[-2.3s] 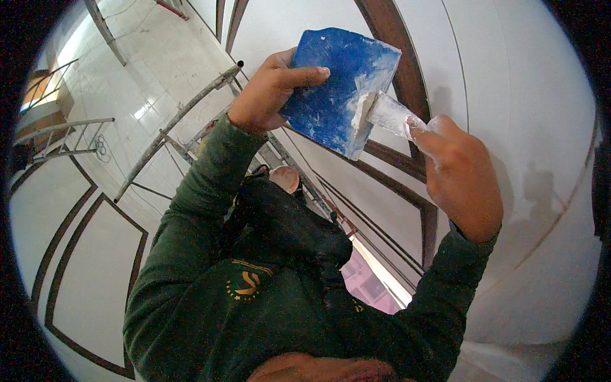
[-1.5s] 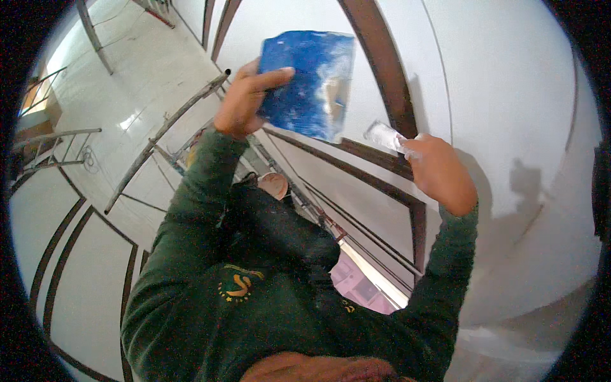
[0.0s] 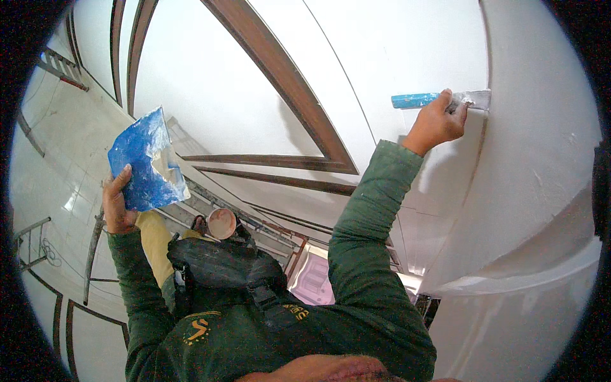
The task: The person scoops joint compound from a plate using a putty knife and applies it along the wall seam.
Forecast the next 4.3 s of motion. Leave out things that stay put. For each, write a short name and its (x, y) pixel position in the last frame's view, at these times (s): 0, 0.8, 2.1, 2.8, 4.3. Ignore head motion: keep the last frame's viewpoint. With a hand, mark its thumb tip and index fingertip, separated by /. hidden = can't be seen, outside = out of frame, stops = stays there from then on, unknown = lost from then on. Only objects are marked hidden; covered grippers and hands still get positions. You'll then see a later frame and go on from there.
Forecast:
blue plastic putty plate: (149, 164) (150, 161) (151, 163) (218, 172) (254, 157)
putty knife with teal handle: (442, 99) (448, 119) (462, 102) (340, 181) (347, 172)
left hand: (127, 167)/(133, 159) (130, 164)/(135, 156) (130, 165)/(138, 156) (173, 169)/(196, 158) (220, 152)/(240, 145)
right hand: (447, 92)/(454, 98) (454, 108)/(457, 108) (474, 89)/(466, 86) (360, 180)/(340, 165) (356, 176)/(346, 155)

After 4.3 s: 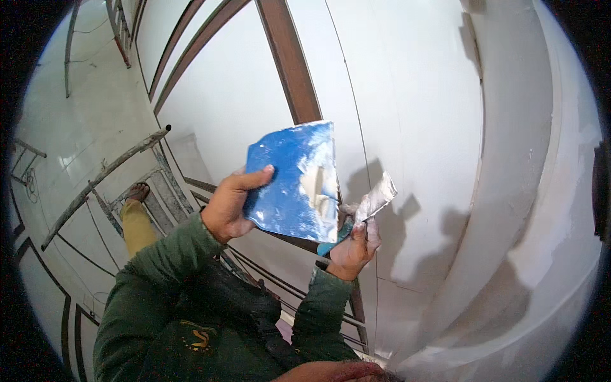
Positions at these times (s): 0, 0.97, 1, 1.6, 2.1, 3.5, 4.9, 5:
blue plastic putty plate: (292, 183) (285, 172) (284, 172) (277, 150) (285, 168) (247, 143) (236, 136) (229, 138)
putty knife with teal handle: (358, 218) (334, 225) (335, 225) (319, 191) (297, 225) (340, 175) (365, 189) (371, 189)
left hand: (270, 167)/(281, 171) (262, 162)/(267, 155) (261, 161)/(266, 153) (250, 145)/(261, 138) (257, 155)/(268, 153) (235, 133)/(234, 120) (223, 128)/(224, 117) (216, 132)/(218, 124)
right hand: (365, 221)/(359, 205) (336, 224)/(330, 218) (339, 222)/(330, 216) (321, 184)/(314, 165) (314, 188)/(291, 183) (350, 191)/(337, 171) (366, 187)/(356, 179) (377, 189)/(364, 176)

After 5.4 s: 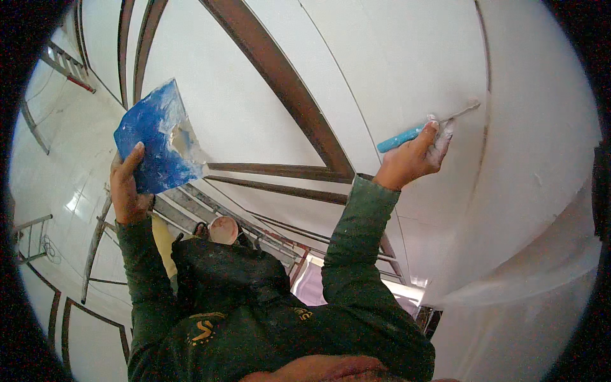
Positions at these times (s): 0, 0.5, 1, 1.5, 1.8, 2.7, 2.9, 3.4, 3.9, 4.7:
blue plastic putty plate: (158, 143) (160, 147) (160, 149) (160, 148) (161, 145) (160, 146) (161, 147) (163, 147) (164, 147) (267, 112)
putty knife with teal handle: (428, 127) (442, 100) (438, 93) (439, 91) (453, 103) (455, 120) (456, 128) (467, 107) (466, 134) (310, 156)
left hand: (140, 144)/(144, 134) (141, 149)/(146, 140) (140, 151)/(144, 141) (140, 150)/(144, 140) (142, 145)/(147, 135) (142, 146)/(146, 135) (141, 148)/(147, 138) (142, 148)/(149, 139) (143, 146)/(150, 137) (221, 104)/(252, 100)
right hand: (435, 122)/(442, 119) (443, 91)/(462, 99) (442, 87)/(452, 90) (443, 84)/(452, 88) (460, 86)/(464, 90) (462, 106)/(465, 105) (467, 116)/(469, 110) (469, 93)/(472, 90) (475, 122)/(481, 112) (321, 162)/(312, 122)

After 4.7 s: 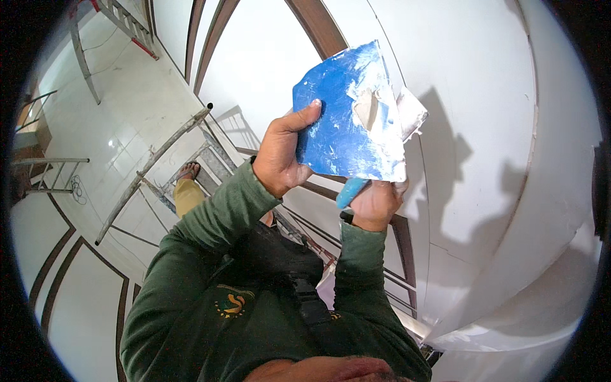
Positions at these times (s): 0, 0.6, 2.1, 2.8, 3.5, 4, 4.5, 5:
blue plastic putty plate: (349, 118) (346, 130) (316, 127) (243, 135) (241, 136) (241, 136) (244, 136) (281, 112)
putty knife with teal handle: (377, 162) (379, 195) (399, 176) (489, 144) (490, 133) (495, 143) (512, 181) (414, 197)
left hand: (315, 101)/(336, 105) (316, 114)/(335, 116) (285, 119)/(287, 99) (223, 131)/(226, 117) (221, 132)/(225, 119) (221, 132)/(226, 120) (224, 131)/(230, 119) (255, 102)/(263, 93)
right hand: (386, 169)/(384, 135) (396, 174)/(372, 181) (408, 169)/(393, 173) (494, 134)/(504, 136) (499, 121)/(501, 124) (498, 133)/(507, 126) (510, 171)/(518, 163) (419, 196)/(417, 174)

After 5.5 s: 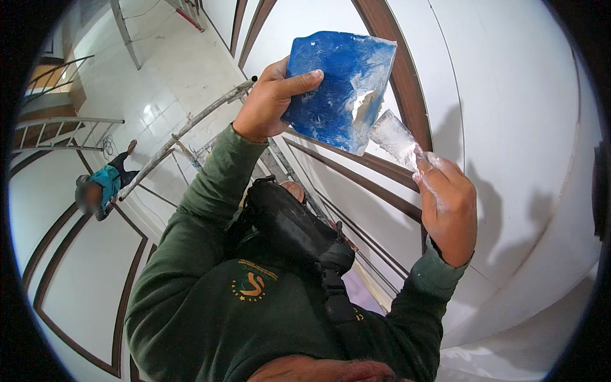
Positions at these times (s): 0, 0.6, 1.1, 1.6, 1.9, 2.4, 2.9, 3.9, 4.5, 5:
blue plastic putty plate: (338, 91) (337, 95) (337, 95) (339, 94) (340, 96) (288, 81) (264, 90) (259, 88) (267, 85) (352, 90)
putty knife with teal handle: (416, 160) (409, 144) (414, 148) (408, 142) (402, 135) (458, 151) (527, 142) (533, 129) (545, 149) (450, 146)
left hand: (319, 72)/(322, 65) (323, 81)/(325, 69) (321, 78)/(319, 71) (324, 81)/(324, 72) (325, 85)/(326, 76) (269, 75)/(273, 69) (245, 86)/(250, 83) (239, 85)/(244, 80) (245, 79)/(252, 74) (320, 73)/(330, 80)
right hand: (426, 177)/(423, 158) (420, 166)/(411, 144) (426, 167)/(415, 144) (422, 161)/(412, 143) (418, 154)/(415, 151) (470, 151)/(455, 129) (527, 136)/(542, 139) (538, 118)/(541, 126) (553, 135)/(543, 137) (464, 154)/(453, 132)

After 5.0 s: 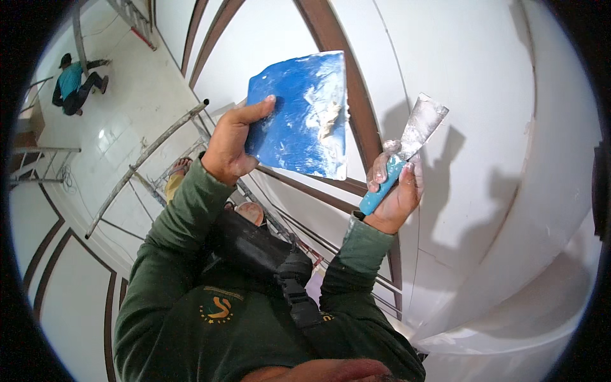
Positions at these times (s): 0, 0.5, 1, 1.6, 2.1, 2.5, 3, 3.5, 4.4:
blue plastic putty plate: (300, 115) (267, 128) (290, 113) (301, 128) (319, 137) (304, 115) (305, 118) (309, 130) (271, 102)
putty knife with teal handle: (402, 158) (485, 166) (463, 130) (363, 163) (373, 158) (325, 188) (335, 172) (342, 153) (346, 205)
left hand: (267, 100)/(277, 105) (245, 116)/(256, 115) (262, 103)/(274, 104) (275, 106)/(281, 104) (289, 124)/(304, 123) (272, 109)/(287, 110) (275, 114)/(288, 114) (281, 125)/(293, 121) (235, 103)/(239, 78)
right hand: (417, 164)/(403, 143) (493, 167)/(487, 152) (480, 136)/(460, 114) (359, 172)/(361, 159) (382, 176)/(372, 151) (334, 188)/(325, 173) (331, 173)/(355, 147) (328, 158)/(347, 143) (353, 202)/(338, 207)

